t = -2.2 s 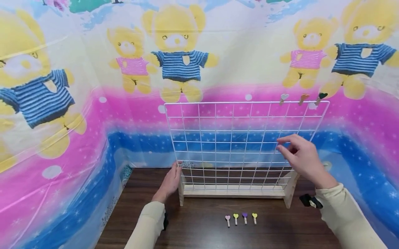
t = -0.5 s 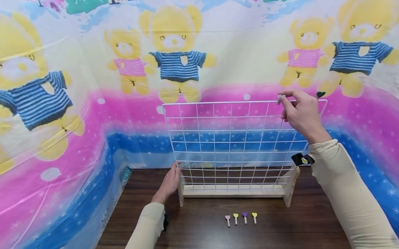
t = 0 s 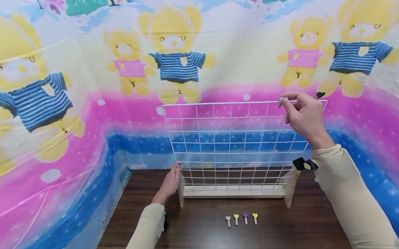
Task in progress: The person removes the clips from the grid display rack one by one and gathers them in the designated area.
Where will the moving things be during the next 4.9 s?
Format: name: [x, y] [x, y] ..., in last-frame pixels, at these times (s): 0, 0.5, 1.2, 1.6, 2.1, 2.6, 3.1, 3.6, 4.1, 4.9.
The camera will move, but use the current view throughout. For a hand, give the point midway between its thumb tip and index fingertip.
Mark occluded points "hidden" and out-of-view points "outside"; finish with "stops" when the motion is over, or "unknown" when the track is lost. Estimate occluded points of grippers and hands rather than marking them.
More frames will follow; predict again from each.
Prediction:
white heart clip: [281, 102] [276, 131] [270, 162] [268, 177] [270, 190] [271, 201] [270, 205] [269, 207] [268, 208] [268, 210]
right hand: [272, 101] [267, 129] [261, 158] [260, 172] [261, 184] [262, 194] [261, 199] [260, 200] [258, 202] [259, 204]

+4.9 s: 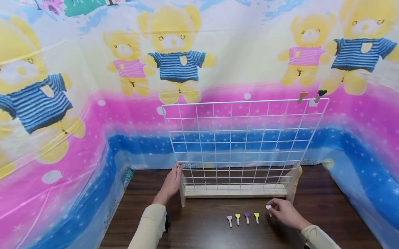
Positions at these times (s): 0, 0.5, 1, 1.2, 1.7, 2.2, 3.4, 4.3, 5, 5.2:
orange heart clip: [303, 97] [303, 97] [303, 97] [303, 97] [303, 97] [303, 97] [302, 97] [301, 99] [305, 120] [305, 134]
right hand: [260, 203] [261, 208] [257, 209] [256, 209] [257, 207] [270, 176] [292, 94] [293, 97] [297, 117] [296, 131]

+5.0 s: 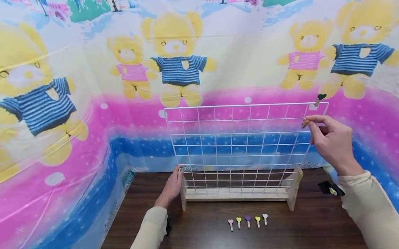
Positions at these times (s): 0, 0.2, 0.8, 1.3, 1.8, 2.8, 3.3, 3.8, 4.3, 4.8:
orange heart clip: [305, 123] [305, 137] [293, 170] [283, 185] [278, 192] [274, 197] stops
right hand: [297, 120] [296, 134] [284, 165] [275, 179] [269, 185] [265, 190] stops

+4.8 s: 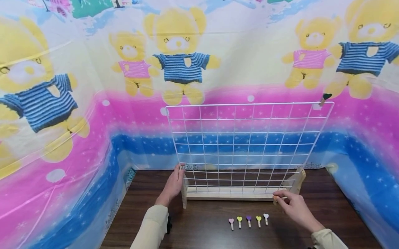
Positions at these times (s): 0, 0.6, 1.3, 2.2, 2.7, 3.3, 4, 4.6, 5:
orange heart clip: [275, 199] [275, 207] [274, 218] stops
dark green heart clip: [326, 98] [326, 98] [326, 98] [326, 98] [326, 98] [326, 98] [324, 99] [328, 99] [314, 131]
right hand: [266, 192] [266, 199] [265, 211] [266, 210] [276, 185] [308, 127] [313, 95] [318, 97] [303, 129]

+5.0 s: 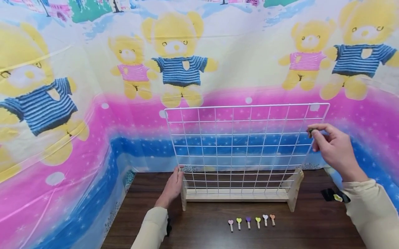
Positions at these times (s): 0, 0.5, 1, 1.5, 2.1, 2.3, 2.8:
dark green heart clip: [310, 132] [297, 163] [287, 191] [281, 209] [280, 217] stops
right hand: [300, 130] [287, 159] [277, 184] [271, 201] [271, 209] stops

